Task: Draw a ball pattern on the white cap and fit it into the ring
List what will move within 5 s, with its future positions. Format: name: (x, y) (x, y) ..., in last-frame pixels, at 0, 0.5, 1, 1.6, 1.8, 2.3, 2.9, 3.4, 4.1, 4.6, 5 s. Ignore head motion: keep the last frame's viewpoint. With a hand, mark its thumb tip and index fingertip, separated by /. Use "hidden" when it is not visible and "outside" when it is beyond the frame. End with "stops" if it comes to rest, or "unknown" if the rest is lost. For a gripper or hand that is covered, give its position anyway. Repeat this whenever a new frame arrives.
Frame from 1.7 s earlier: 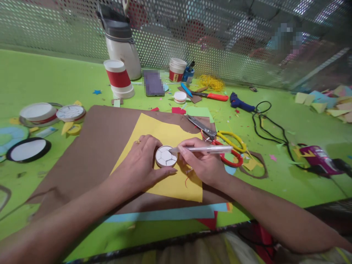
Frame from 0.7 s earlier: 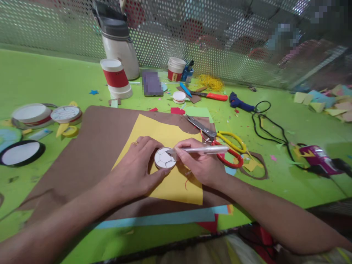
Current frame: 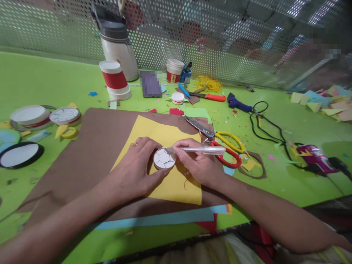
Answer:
silver pen: (195, 150) (195, 153) (196, 154) (195, 153) (193, 156) (202, 153) (201, 155) (200, 152) (198, 152) stops
left hand: (168, 166)/(161, 157) (167, 166)/(161, 156) (167, 166)/(162, 156) (168, 166)/(162, 156) (169, 166)/(162, 156) (168, 166)/(161, 156) (170, 170)/(165, 145) (169, 168)/(164, 156) stops

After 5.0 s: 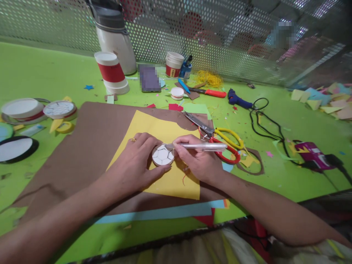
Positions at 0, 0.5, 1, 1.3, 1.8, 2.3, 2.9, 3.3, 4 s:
silver pen: (196, 147) (195, 146) (198, 149) (195, 149) (195, 147) (194, 147) (201, 143) (195, 152) (218, 133)
left hand: (168, 163)/(162, 152) (167, 163)/(162, 151) (167, 163)/(161, 148) (167, 163)/(161, 149) (168, 163)/(162, 150) (168, 162)/(161, 151) (173, 169)/(162, 141) (169, 164)/(160, 148) (167, 166)/(166, 147)
right hand: (174, 146)/(173, 149) (174, 146)/(172, 148) (176, 148)/(175, 151) (173, 149)/(172, 151) (173, 147)/(171, 148) (172, 147)/(169, 148) (183, 139)/(178, 138) (180, 147)/(172, 144) (196, 130)/(190, 138)

